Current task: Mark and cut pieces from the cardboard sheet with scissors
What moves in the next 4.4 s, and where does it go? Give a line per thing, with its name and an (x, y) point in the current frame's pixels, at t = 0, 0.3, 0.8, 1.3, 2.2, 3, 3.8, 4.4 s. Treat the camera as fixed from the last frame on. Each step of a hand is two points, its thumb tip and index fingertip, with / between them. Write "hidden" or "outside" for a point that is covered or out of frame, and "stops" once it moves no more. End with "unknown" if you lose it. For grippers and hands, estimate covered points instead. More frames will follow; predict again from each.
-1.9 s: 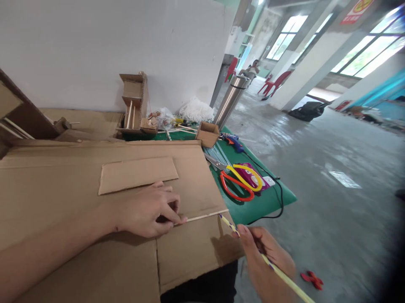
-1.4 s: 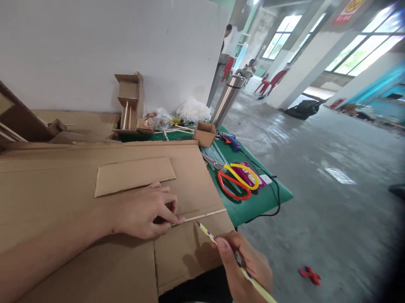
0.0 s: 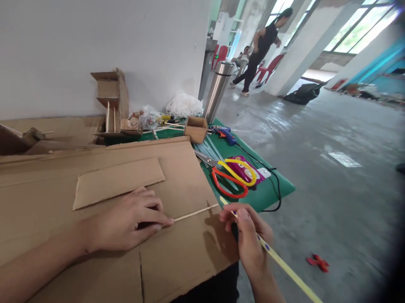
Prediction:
thin wooden stick: (180, 219) (187, 218) (198, 215) stops
yellow patterned pencil: (269, 250) (252, 245) (249, 235) (250, 236) (257, 243) (257, 243) (255, 256) (271, 254)
left hand: (160, 223)/(174, 227) (172, 226)/(181, 230) (186, 221)/(196, 224) stops
right hand: (240, 209)/(224, 209) (225, 211)/(219, 202) (231, 205)/(223, 201) (230, 206)/(223, 201) (231, 208)/(223, 209) (230, 208)/(223, 208) (218, 222)/(220, 243) (225, 214)/(228, 238)

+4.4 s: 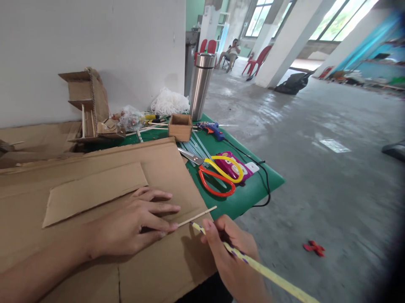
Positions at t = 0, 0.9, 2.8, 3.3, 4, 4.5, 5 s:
thin wooden stick: (181, 224) (181, 224) (155, 219) (155, 218) (71, 142) (61, 156) (32, 155)
yellow patterned pencil: (252, 263) (273, 258) hidden hidden (191, 180) (129, 140) (129, 138)
left hand: (164, 232)/(180, 233) (165, 232)/(179, 233) (157, 231)/(168, 220) (156, 223)/(167, 216) (64, 145)/(77, 146) (61, 151)/(73, 151) (94, 217)/(118, 168)
right hand: (206, 220)/(210, 245) (226, 213)/(226, 234) unknown

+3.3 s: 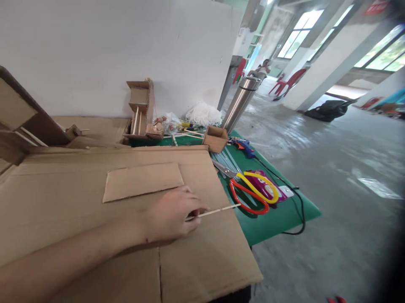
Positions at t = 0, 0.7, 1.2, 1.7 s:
thin wooden stick: (209, 213) (140, 135) (126, 145) (115, 140)
yellow patterned pencil: hidden (252, 187) (174, 141) (173, 139)
left hand: (199, 219)/(209, 215) (132, 136)/(137, 139) (125, 140)/(130, 142) (153, 200)/(168, 163)

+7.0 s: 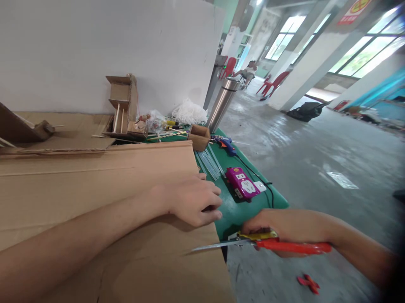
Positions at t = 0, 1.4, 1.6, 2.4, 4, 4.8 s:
scissors with red and yellow handles: hidden (257, 242) (263, 244) (266, 247) (258, 254) (257, 254)
left hand: (220, 217)/(205, 214) (225, 220)/(205, 214) (230, 223)/(208, 216) (234, 229)/(209, 219) (230, 229)/(207, 221) (230, 230)/(207, 222)

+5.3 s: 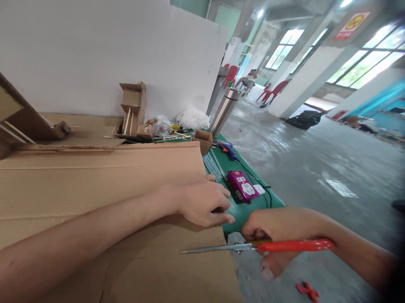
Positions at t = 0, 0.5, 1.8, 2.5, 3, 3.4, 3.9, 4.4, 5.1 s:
scissors with red and yellow handles: (257, 246) (258, 253) (258, 258) (257, 262) (254, 266) (255, 269) (255, 278) (258, 282) (248, 280)
large cardboard sheet: (110, 228) (110, 228) (110, 228) (110, 228) (110, 228) (110, 228) (105, 241) stops
left hand: (235, 225)/(213, 217) (238, 227)/(213, 219) (238, 233)/(214, 223) (239, 236)/(213, 226) (241, 238)/(215, 227) (239, 239)/(215, 228) (241, 247)/(214, 235) stops
right hand: (274, 289)/(269, 251) (268, 292)/(270, 261) (273, 298)/(274, 262) (261, 301)/(271, 265) outside/(266, 277) outside/(265, 283) outside/(268, 288) outside/(276, 295) (248, 281)/(249, 290)

